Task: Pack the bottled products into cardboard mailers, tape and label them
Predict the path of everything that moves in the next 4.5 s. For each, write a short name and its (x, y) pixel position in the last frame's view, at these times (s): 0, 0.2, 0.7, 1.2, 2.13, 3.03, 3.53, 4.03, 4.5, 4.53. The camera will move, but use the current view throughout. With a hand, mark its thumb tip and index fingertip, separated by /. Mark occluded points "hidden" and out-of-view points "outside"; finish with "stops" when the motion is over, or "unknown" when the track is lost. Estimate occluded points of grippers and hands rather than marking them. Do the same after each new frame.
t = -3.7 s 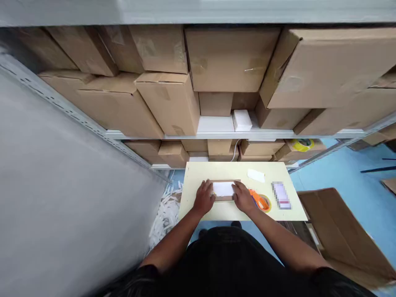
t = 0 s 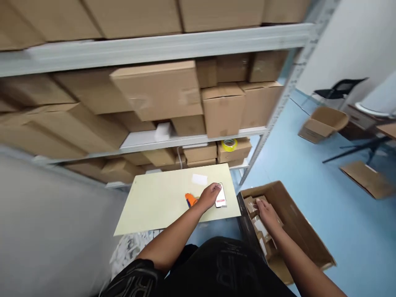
green product box: hidden hidden hidden hidden hidden hidden outside (51, 262) (124, 215) (125, 213)
left hand: (221, 187)/(222, 188) (189, 196)/(193, 196) (62, 266)/(75, 259) outside unknown
right hand: (257, 199)/(253, 202) (232, 196)/(231, 199) (130, 216)/(138, 213) (28, 271)/(47, 266) unknown

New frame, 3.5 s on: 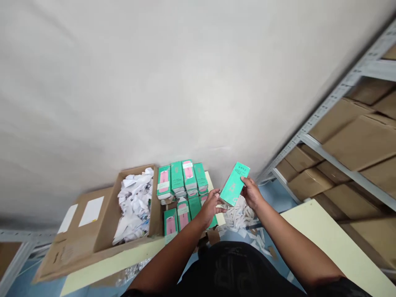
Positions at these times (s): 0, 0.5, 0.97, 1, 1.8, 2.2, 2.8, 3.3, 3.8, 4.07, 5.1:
green product box: (235, 184) (310, 215) (340, 240) (341, 240) (353, 246) (356, 248) (353, 244) (355, 247) stops
left hand: (220, 195)/(221, 191) (311, 226)/(292, 210) (334, 240)/(323, 219) (335, 240)/(326, 218) (348, 236)/(370, 247) (348, 244)/(361, 244) (355, 230)/(352, 227) (354, 245)/(355, 241) (341, 233)/(352, 237) (350, 238)/(353, 238) (356, 256)/(353, 243)
right hand: (241, 178)/(241, 178) (322, 219)/(313, 218) (357, 267)/(352, 266) (358, 267)/(352, 266) (356, 259)/(354, 254) (358, 263)/(360, 261) (354, 259)/(357, 258) (348, 248)/(356, 255) (355, 251)/(356, 257) (360, 258)/(357, 260) (344, 253)/(351, 246)

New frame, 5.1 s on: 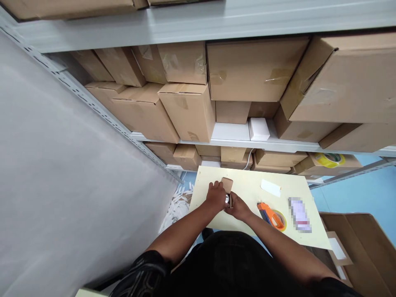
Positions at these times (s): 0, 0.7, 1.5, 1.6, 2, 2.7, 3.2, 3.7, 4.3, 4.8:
white bottle: (227, 199) (226, 188) (227, 185) (229, 186) (232, 186) (237, 189) (255, 193) (247, 195) (224, 196) (225, 199)
left hand: (228, 206)/(223, 196) (226, 194)/(225, 183) (218, 174)/(214, 161) (219, 174)/(217, 162) (225, 173)/(223, 163) (240, 183)/(234, 172) (257, 186)/(246, 175) (249, 190)/(237, 177) (227, 195)/(225, 182) (226, 200)/(227, 180)
right hand: (226, 208)/(227, 195) (229, 201)/(229, 189) (243, 191)/(244, 180) (246, 187)/(243, 183) (237, 193)/(233, 186) (245, 198)/(235, 193) (264, 199)/(251, 196) (254, 209)/(247, 196) (229, 209)/(229, 193) (224, 211)/(229, 194)

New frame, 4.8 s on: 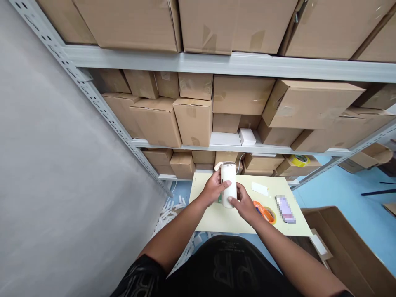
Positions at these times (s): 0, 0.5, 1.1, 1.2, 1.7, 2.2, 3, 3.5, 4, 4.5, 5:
green product box: (220, 199) hidden hidden hidden (224, 194) stops
left hand: (232, 182)/(229, 171) (229, 178)/(229, 174) (232, 180)/(235, 176) (230, 179)/(232, 175) (222, 192)/(224, 184) (222, 195)/(222, 185) (224, 195)/(220, 185) (223, 190)/(226, 187) (225, 195)/(228, 191) (225, 195)/(228, 194) (225, 195)/(228, 195)
right hand: (229, 196)/(231, 185) (237, 183)/(235, 183) (237, 174)/(234, 167) (238, 172)/(237, 166) (232, 179)/(235, 167) (230, 196)/(227, 186) (236, 193)/(237, 185) (233, 200)/(229, 194) (235, 197)/(234, 191) stops

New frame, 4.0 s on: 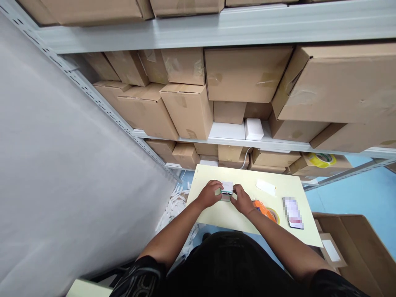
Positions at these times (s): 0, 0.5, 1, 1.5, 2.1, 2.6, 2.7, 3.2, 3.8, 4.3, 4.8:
green product box: (226, 191) (226, 192) (225, 191) (227, 192) (221, 189) (205, 169) stops
left hand: (220, 194)/(224, 190) (221, 194)/(224, 193) (221, 194)/(224, 194) (219, 200)/(221, 188) (219, 198)/(218, 187) (202, 177)/(201, 168) (199, 175)/(199, 165) (198, 177)/(197, 169) (207, 213)/(205, 208) (185, 269)/(181, 263) outside
right hand: (232, 197)/(231, 190) (232, 196)/(230, 190) (231, 194)/(229, 190) (232, 198)/(232, 191) (228, 199)/(224, 188) (208, 179)/(207, 170) (205, 176)/(205, 167) (206, 180)/(210, 173) (226, 199)/(224, 195) (202, 230)/(200, 224) outside

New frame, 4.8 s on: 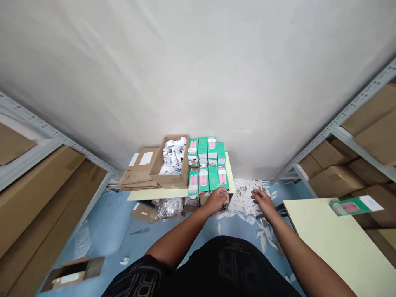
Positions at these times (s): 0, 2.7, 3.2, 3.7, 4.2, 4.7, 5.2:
unsealed cardboard mailer with white stickers: (140, 167) (120, 147) (172, 170) (266, 218) (343, 252) (366, 243) (375, 254)
left hand: (227, 197)/(227, 192) (87, 164)/(95, 161) (130, 174)/(143, 168) (212, 216)/(224, 210) (306, 235)/(306, 226) (339, 204)/(340, 203) (353, 224)/(364, 216)
right hand: (252, 194)/(251, 191) (139, 143)/(144, 143) (187, 171)/(194, 169) (297, 253)/(302, 245) outside outside outside

